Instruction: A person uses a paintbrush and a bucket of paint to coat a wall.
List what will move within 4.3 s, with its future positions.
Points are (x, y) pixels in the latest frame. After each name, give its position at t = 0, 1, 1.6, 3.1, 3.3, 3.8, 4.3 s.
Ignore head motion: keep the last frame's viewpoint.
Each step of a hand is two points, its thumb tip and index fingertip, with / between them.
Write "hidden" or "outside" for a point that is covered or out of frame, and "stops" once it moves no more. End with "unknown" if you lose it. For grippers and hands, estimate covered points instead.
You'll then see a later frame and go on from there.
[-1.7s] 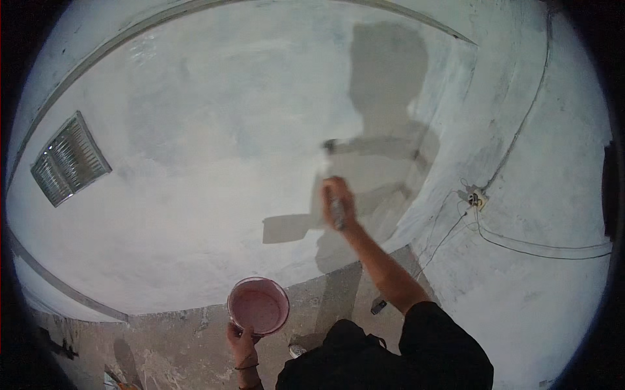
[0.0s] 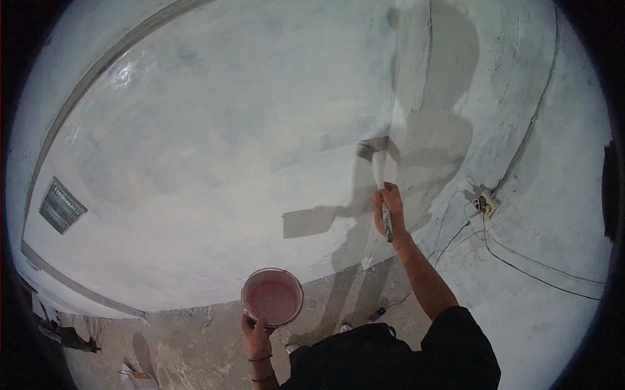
small pink paint bucket: (272, 297) (222, 312) (194, 313) (208, 308) (217, 306) (237, 310) (267, 287)
white-handled paintbrush: (381, 187) (341, 194) (195, 246) (216, 320) (221, 320) (273, 309) (390, 195)
left hand: (265, 318)/(258, 312) (218, 331)/(213, 328) (192, 330)/(189, 327) (209, 328)/(202, 328) (211, 325)/(206, 325) (225, 323)/(224, 322) (256, 305)/(254, 302)
right hand: (374, 196)/(373, 194) (338, 205)/(343, 200) (195, 257)/(199, 252) (223, 318)/(220, 323) (228, 321)/(224, 323) (284, 310)/(273, 306) (387, 200)/(385, 197)

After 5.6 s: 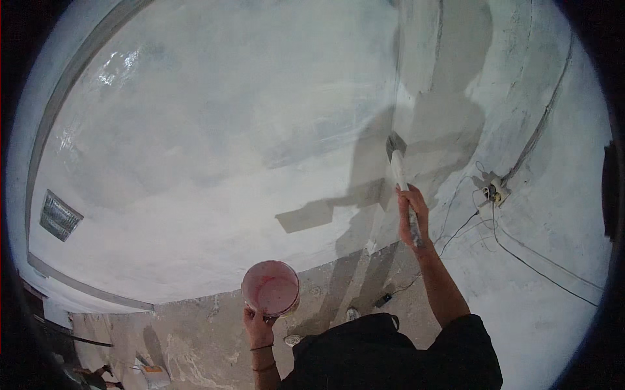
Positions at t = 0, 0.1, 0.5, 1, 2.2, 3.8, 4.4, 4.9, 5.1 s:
small pink paint bucket: (270, 289) (267, 293) (255, 296) (215, 313) (258, 290) (228, 297) (196, 317) (198, 318) (203, 314)
white-handled paintbrush: (403, 185) (402, 187) (396, 187) (232, 225) (376, 185) (304, 206) (206, 235) (263, 219) (347, 191)
left hand: (262, 308)/(258, 305) (260, 311)/(255, 310) (248, 314)/(244, 310) (212, 332)/(208, 325) (248, 309)/(244, 301) (223, 317)/(219, 311) (194, 336)/(190, 329) (195, 336)/(191, 326) (199, 332)/(195, 323)
right hand: (402, 199)/(400, 192) (404, 200)/(399, 195) (395, 192)/(399, 181) (231, 238)/(237, 215) (370, 197)/(367, 193) (306, 222)/(302, 215) (209, 252)/(204, 249) (267, 231)/(262, 226) (345, 202)/(343, 198)

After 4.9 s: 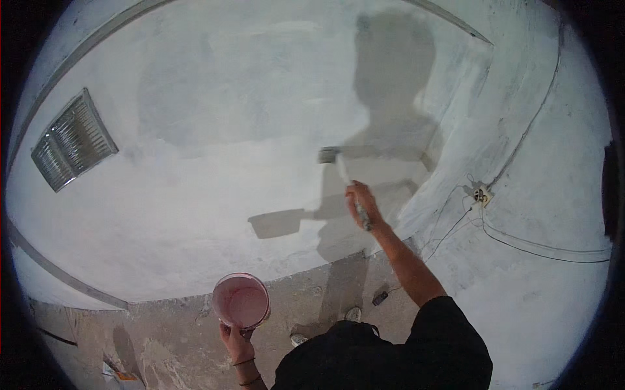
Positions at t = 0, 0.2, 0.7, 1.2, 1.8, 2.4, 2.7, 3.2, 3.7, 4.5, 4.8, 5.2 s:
small pink paint bucket: (241, 301) (247, 296) (278, 277) (312, 258) (331, 250) (277, 278) (259, 290) (265, 290) (320, 268) (285, 287) (272, 305) (270, 308)
white-handled paintbrush: (350, 185) (408, 172) (389, 183) (369, 192) (428, 182) (310, 217) (319, 211) (421, 186) (375, 194) (426, 179) (398, 177) (307, 217)
left hand: (238, 323)/(229, 313) (243, 318)/(233, 308) (274, 299)/(263, 291) (308, 279)/(297, 271) (326, 270)/(315, 261) (274, 301)/(263, 292) (254, 312)/(243, 301) (266, 311)/(254, 304) (321, 290)/(305, 282) (285, 311)/(269, 300) (272, 329)/(255, 319) (271, 333)/(253, 322)
right hand: (350, 197)/(347, 191) (406, 180)/(405, 177) (380, 199)/(381, 190) (370, 212)/(370, 205) (424, 193)/(425, 189) (312, 234)/(310, 226) (320, 229)/(319, 221) (419, 193)/(419, 188) (371, 210)/(369, 202) (422, 187)/(423, 182) (391, 184)/(392, 177) (307, 237)/(306, 229)

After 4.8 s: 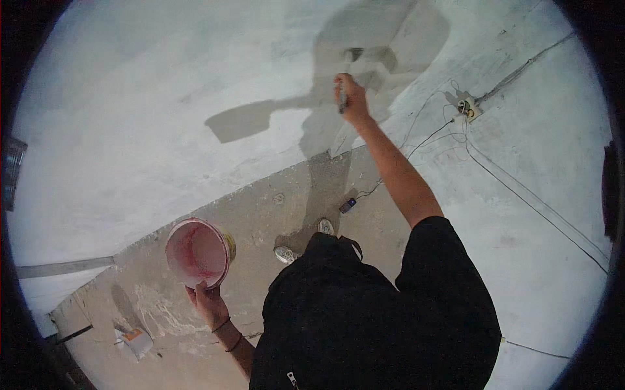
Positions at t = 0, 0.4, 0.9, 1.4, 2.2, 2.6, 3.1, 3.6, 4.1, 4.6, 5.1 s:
small pink paint bucket: (199, 253) (199, 256) (219, 225) (266, 171) (291, 161) (290, 175) (228, 268) (195, 325) (155, 339) (131, 355) (102, 349)
white-handled paintbrush: (346, 78) (211, 147) (357, 93) (363, 86) (392, 90) (355, 95) (262, 253) (212, 316) (157, 327) (126, 349) (98, 348)
left hand: (202, 284)/(188, 271) (201, 287)/(187, 274) (222, 255)/(206, 242) (266, 203)/(247, 190) (288, 186)/(275, 181) (292, 206)/(282, 206) (252, 288)/(246, 295) (222, 337)/(217, 341) (173, 348)/(172, 353) (145, 362)/(146, 366) (111, 358)/(111, 362)
right hand: (335, 88)/(337, 79) (216, 173)/(210, 165) (354, 109)/(355, 101) (356, 104)/(357, 95) (387, 107)/(385, 98) (364, 106)/(356, 105) (268, 247)/(268, 253) (211, 318)/(215, 314) (157, 330)/(159, 326) (127, 351)/(128, 347) (98, 347)/(99, 346)

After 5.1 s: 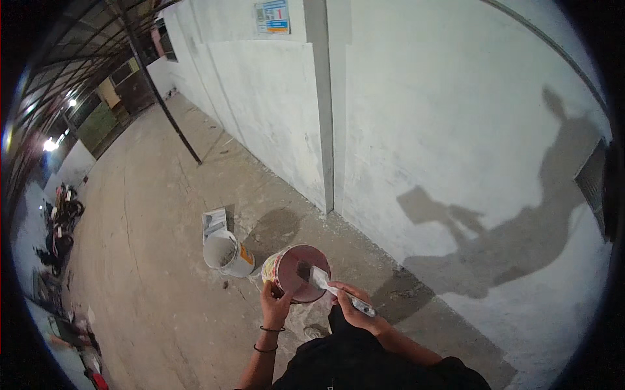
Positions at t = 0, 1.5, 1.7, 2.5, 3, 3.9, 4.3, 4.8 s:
small pink paint bucket: (298, 273) (322, 156) (308, 154) (296, 149) (293, 146) (298, 150) (294, 147) (299, 146)
white-handled paintbrush: (330, 287) (350, 152) (341, 111) (358, 118) (355, 115) (328, 89) (415, 137) (338, 82)
left hand: (288, 291)/(279, 292) (307, 158)/(303, 156) (293, 156)/(290, 155) (283, 148)/(280, 148) (278, 146)/(279, 146) (283, 148)/(283, 148) (279, 148)/(279, 147) (284, 146)/(283, 145)
right hand: (338, 291)/(330, 285) (359, 160)/(353, 156) (344, 117)/(346, 113) (347, 124)/(351, 116) (351, 124)/(351, 118) (324, 100)/(323, 93) (408, 142)/(412, 140) (335, 90)/(334, 83)

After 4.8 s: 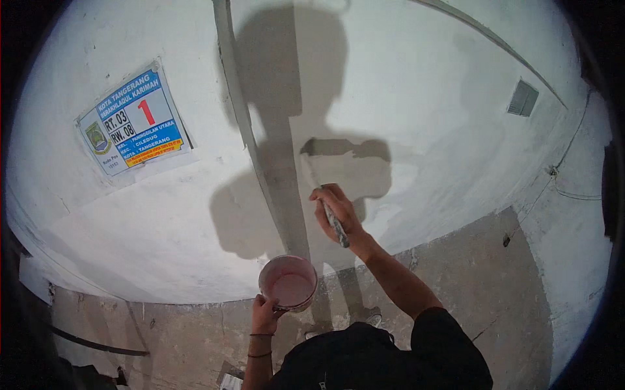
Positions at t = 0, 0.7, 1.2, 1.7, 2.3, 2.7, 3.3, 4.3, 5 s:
small pink paint bucket: (288, 283) (278, 296) (280, 290) (275, 297) (272, 296) (272, 293) (264, 303) (257, 300) (271, 287)
white-handled paintbrush: (319, 189) (306, 251) (298, 150) (299, 259) (389, 203) (355, 208) (395, 204) (443, 168) (358, 153)
left hand: (276, 299)/(272, 298) (268, 312)/(265, 309) (270, 307)/(267, 303) (266, 315)/(262, 312) (263, 316)/(259, 312) (262, 310)/(258, 307) (256, 321)/(252, 316) (251, 320)/(246, 314) (261, 306)/(258, 299)
right hand: (322, 203)/(317, 196) (307, 259)/(305, 254) (301, 164)/(300, 160) (303, 269)/(301, 264) (389, 212)/(387, 209) (349, 216)/(350, 210) (393, 212)/(393, 209) (440, 174)/(439, 172) (359, 169)/(358, 163)

